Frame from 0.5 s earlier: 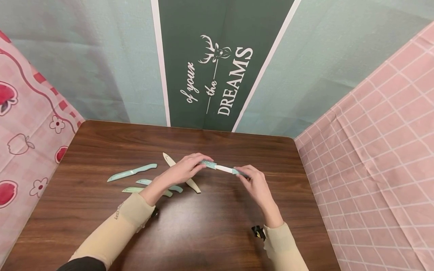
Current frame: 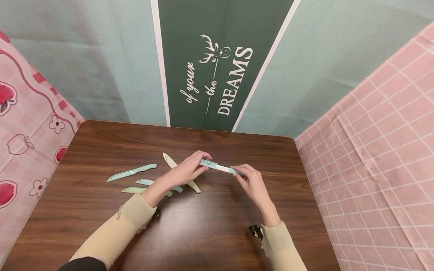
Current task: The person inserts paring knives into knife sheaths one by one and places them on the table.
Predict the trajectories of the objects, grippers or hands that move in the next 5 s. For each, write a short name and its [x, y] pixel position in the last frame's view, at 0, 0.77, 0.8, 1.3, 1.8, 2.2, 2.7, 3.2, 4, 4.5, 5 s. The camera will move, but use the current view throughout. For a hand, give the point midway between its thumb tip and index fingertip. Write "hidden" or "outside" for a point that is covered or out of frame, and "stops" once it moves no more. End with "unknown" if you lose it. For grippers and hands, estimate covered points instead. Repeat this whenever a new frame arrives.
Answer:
light blue paring knife: [230, 170] [228, 170] [228, 170] [228, 169] [225, 169] [224, 169] [222, 170] [214, 170] [201, 172] [197, 173] [195, 174]
light blue knife sheath: [207, 163] [204, 164] [204, 163] [204, 163] [205, 165] [206, 165] [208, 166] [203, 167] [192, 164] stops
left hand: [213, 165] [203, 165] [203, 165] [204, 165] [205, 166] [206, 167] [207, 168] [204, 167] [194, 162] [191, 161] [190, 160]
right hand: [236, 173] [235, 173] [235, 173] [234, 172] [230, 171] [230, 171] [227, 172] [223, 174] [207, 175] [202, 177] [198, 177]

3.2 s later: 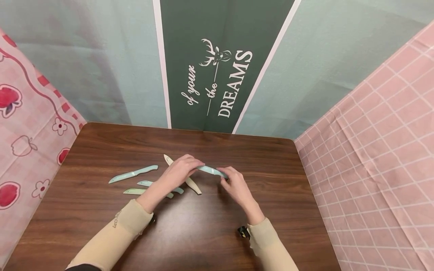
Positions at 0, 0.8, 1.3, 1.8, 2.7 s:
light blue paring knife: [215, 172] [202, 173] [198, 174] stops
light blue knife sheath: [204, 169] [193, 165] [191, 165] stops
left hand: [204, 168] [194, 163] stops
right hand: [223, 175] [208, 177] [203, 178] [199, 178] [197, 178]

